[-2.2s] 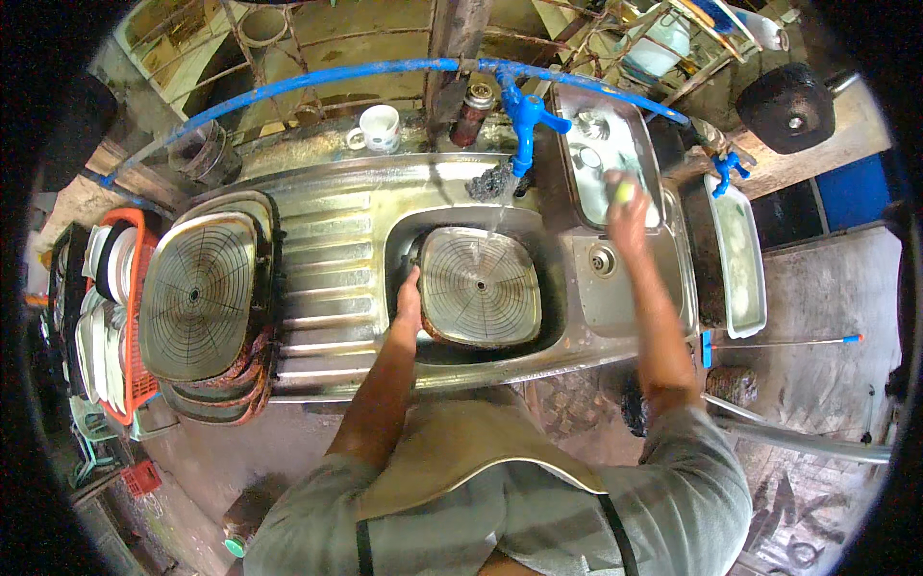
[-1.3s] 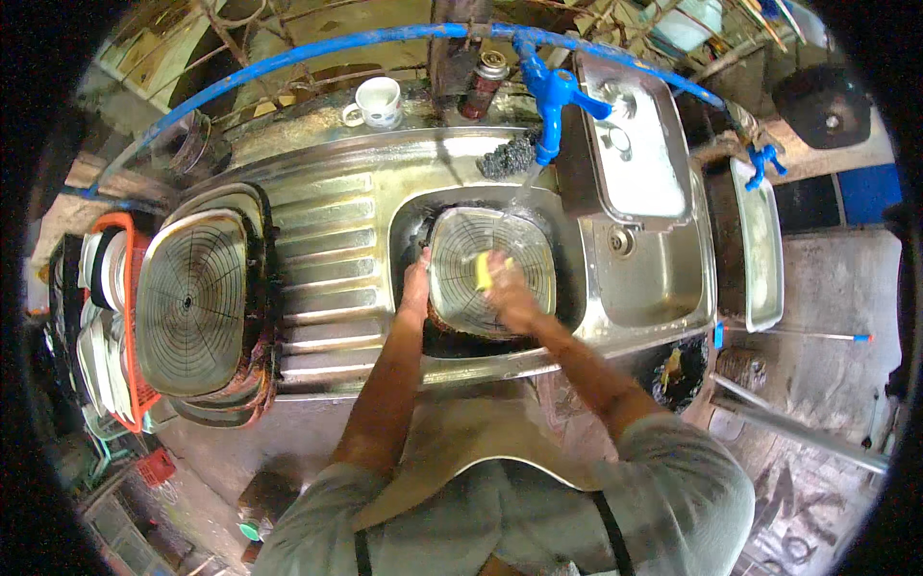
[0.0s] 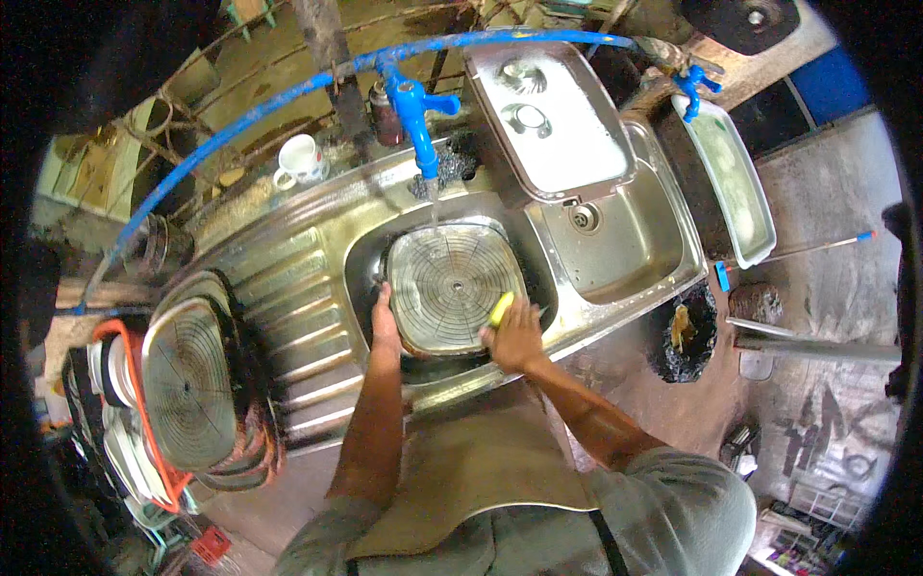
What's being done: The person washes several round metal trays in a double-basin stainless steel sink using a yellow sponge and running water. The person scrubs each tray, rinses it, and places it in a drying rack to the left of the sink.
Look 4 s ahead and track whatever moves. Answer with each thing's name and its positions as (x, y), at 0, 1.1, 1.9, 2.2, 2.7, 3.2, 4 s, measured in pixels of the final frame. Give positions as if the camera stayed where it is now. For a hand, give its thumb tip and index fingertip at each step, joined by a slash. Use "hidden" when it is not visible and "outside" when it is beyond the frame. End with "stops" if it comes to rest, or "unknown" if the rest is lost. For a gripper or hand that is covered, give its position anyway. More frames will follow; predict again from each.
round metal grill tray: (457, 287) (432, 277) (427, 262) (449, 266) (408, 275) (432, 259) (391, 271)
yellow sponge: (500, 308) (574, 105) stops
left hand: (382, 285)/(402, 285) (373, 328)/(372, 308) (357, 295)/(339, 272) (387, 287)/(394, 284) (366, 247)/(352, 232) (412, 229)/(392, 205) (328, 313)/(338, 306)
right hand: (473, 327)/(497, 299) (511, 124)/(537, 76) (444, 203)/(447, 184) (498, 239)/(501, 229) (470, 293)/(468, 294) (468, 298)/(462, 296) (385, 171)/(388, 192)

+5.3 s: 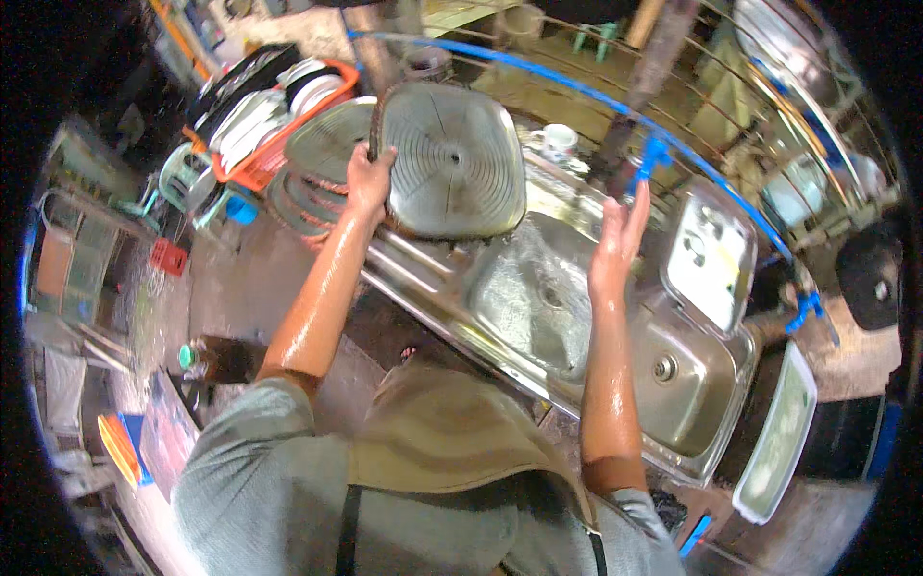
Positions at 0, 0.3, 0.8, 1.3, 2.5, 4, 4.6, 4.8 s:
round metal grill tray: (453, 158) (388, 134) (404, 152) (396, 182) (402, 131) (391, 172) (378, 208) (330, 225)
stack of metal grill trays: (326, 170) (326, 170) (326, 170) (328, 175) (349, 163) (342, 173) (329, 185) (280, 209)
left hand: (394, 149)/(387, 147) (329, 145)/(320, 145) (333, 168)/(293, 177) (296, 177)/(275, 198) (276, 182)/(291, 203) (289, 192)/(290, 218) (274, 247)/(298, 244) unknown
right hand: (604, 197)/(639, 179) (499, 159)/(514, 149) (441, 93)/(455, 110) (412, 120)/(415, 132) (437, 109)/(434, 112) (394, 103)/(386, 119) (342, 108)/(354, 127) (291, 135)/(313, 147)

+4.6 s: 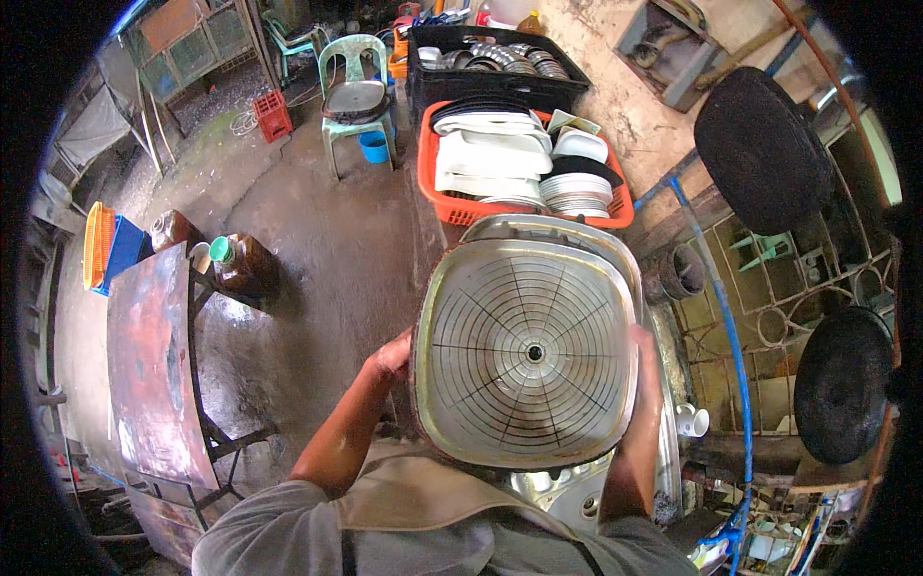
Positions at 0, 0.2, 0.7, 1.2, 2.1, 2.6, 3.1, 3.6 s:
round metal grill tray: (532, 353) (482, 336) (361, 247) (319, 170) (316, 151) (349, 147) (369, 135) (376, 133)
stack of metal grill trays: (529, 331) (466, 316) (327, 246) (302, 169) (317, 139) (352, 137) (364, 133) (366, 138)
right hand: (631, 321)/(608, 319) (568, 296)/(560, 301) (355, 157)/(378, 168) (325, 98)/(340, 101) (353, 108)/(356, 116) (386, 107)/(389, 117) (403, 109)/(407, 125) (352, 197)/(359, 196)

